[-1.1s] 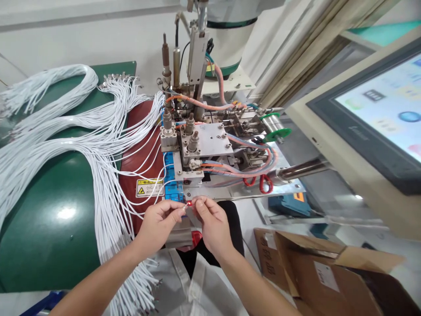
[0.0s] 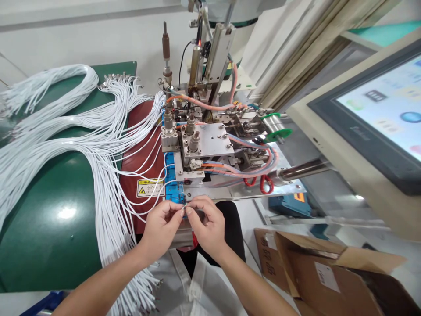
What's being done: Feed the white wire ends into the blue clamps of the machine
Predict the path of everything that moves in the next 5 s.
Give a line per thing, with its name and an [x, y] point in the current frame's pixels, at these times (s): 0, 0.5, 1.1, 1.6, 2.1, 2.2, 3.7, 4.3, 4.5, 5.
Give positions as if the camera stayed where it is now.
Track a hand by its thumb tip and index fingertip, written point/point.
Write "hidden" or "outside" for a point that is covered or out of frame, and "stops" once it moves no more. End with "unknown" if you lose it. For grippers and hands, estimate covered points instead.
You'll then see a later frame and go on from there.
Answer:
white wire: [182, 209] [181, 210] [181, 207] [180, 206] [174, 201] [174, 200] [166, 184] stops
white wire: hidden hidden hidden hidden hidden hidden hidden [168, 257] [183, 218] [189, 211]
left hand: [183, 210]/[183, 212] [181, 213]/[183, 216] [181, 210]/[182, 212] [177, 210]/[182, 198] [166, 203]/[171, 205] [165, 203]/[171, 205] [131, 252]/[135, 261] [155, 247]/[154, 251] [168, 219]/[174, 214] [188, 214]/[192, 203]
right hand: [189, 208]/[188, 212] [188, 207]/[188, 216] [186, 205]/[186, 211] [192, 204]/[190, 208] [191, 199]/[189, 203] [190, 199]/[190, 204] [210, 189]/[204, 201] [217, 197]/[212, 210] [219, 208]/[202, 207] [193, 209]/[195, 211]

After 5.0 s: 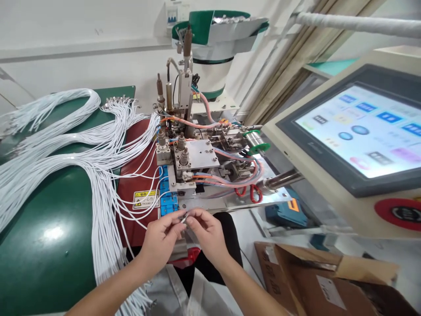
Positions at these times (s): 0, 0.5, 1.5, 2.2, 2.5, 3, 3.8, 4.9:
white wire: [183, 220] [180, 222] [178, 216] [177, 215] [177, 215] [177, 216] [169, 211] [170, 211]
left hand: [182, 223]/[186, 213] [183, 223]/[186, 225] [178, 217]/[181, 219] [176, 219]/[177, 223] [176, 220]/[179, 223] [177, 219]/[180, 222] [161, 214]/[166, 215] [161, 214]/[168, 215]
right hand: [186, 218]/[188, 220] [185, 218]/[182, 221] [186, 214]/[183, 217] [183, 212]/[184, 222] [185, 213]/[184, 218] [184, 215]/[184, 221] [185, 209]/[184, 215] [183, 204]/[184, 214]

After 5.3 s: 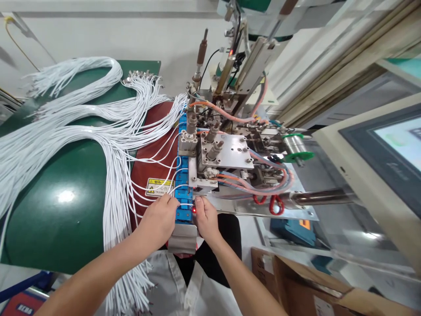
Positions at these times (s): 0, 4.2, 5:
white wire: [183, 205] [173, 189] [173, 189]
bundle of white wires with metal plugs: [130, 127] [125, 111] [122, 120]
left hand: [174, 206]/[178, 208] [161, 136]/[159, 118] [130, 185]/[124, 162]
right hand: [198, 198]/[198, 211] [235, 201]/[235, 208] [242, 207]/[238, 214]

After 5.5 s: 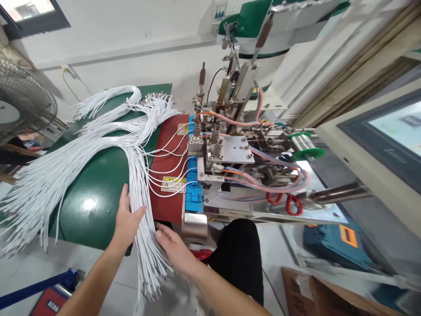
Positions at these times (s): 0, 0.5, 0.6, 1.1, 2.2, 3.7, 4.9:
left hand: [145, 203]/[124, 185] [147, 202]/[140, 188] [146, 201]/[136, 188] [165, 229]/[175, 219] [131, 184]/[133, 175] [120, 187]/[122, 187] [142, 243]/[154, 233]
right hand: [157, 232]/[150, 225] [167, 221]/[164, 225] [176, 221]/[171, 222] [189, 234]/[186, 235] [140, 193]/[143, 203] [148, 189]/[145, 185] [163, 203]/[159, 187]

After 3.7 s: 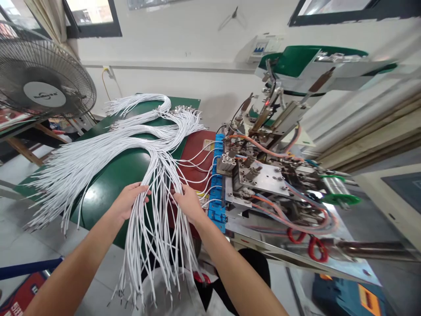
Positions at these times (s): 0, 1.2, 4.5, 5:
white wire: hidden hidden [242, 220] [233, 224]
bundle of white wires with bare ends: [158, 158] [159, 157] [169, 154] [169, 154]
left hand: [150, 187]/[149, 187] [164, 249]/[176, 241] [240, 221]/[237, 213] [231, 226]/[231, 221]
right hand: [174, 195]/[171, 190] [189, 213]/[186, 196] [257, 230]/[247, 224] [242, 226]/[237, 229]

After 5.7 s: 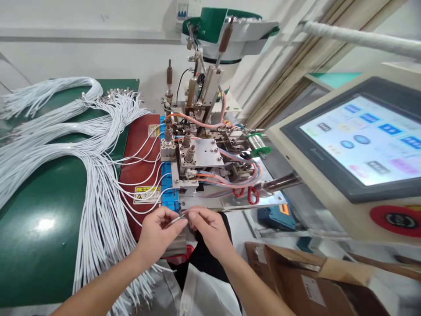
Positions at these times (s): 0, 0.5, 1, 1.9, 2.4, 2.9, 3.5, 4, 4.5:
white wire: [179, 218] [180, 213] [178, 213] [178, 213] [174, 210] stops
left hand: [183, 219]/[178, 221] [177, 217]/[181, 216] [178, 216]/[179, 219] [176, 216]/[180, 219] [173, 214]/[175, 217] [175, 215]/[178, 219] [175, 216]/[178, 218] [175, 215]/[178, 218] [172, 213]/[179, 208]
right hand: [189, 214]/[184, 219] [189, 211]/[186, 218] [182, 211]/[182, 217] [182, 213]/[183, 218] [180, 211]/[180, 220] [181, 211]/[182, 213] [180, 211]/[181, 213] [182, 211]/[183, 215] [184, 208]/[183, 213]

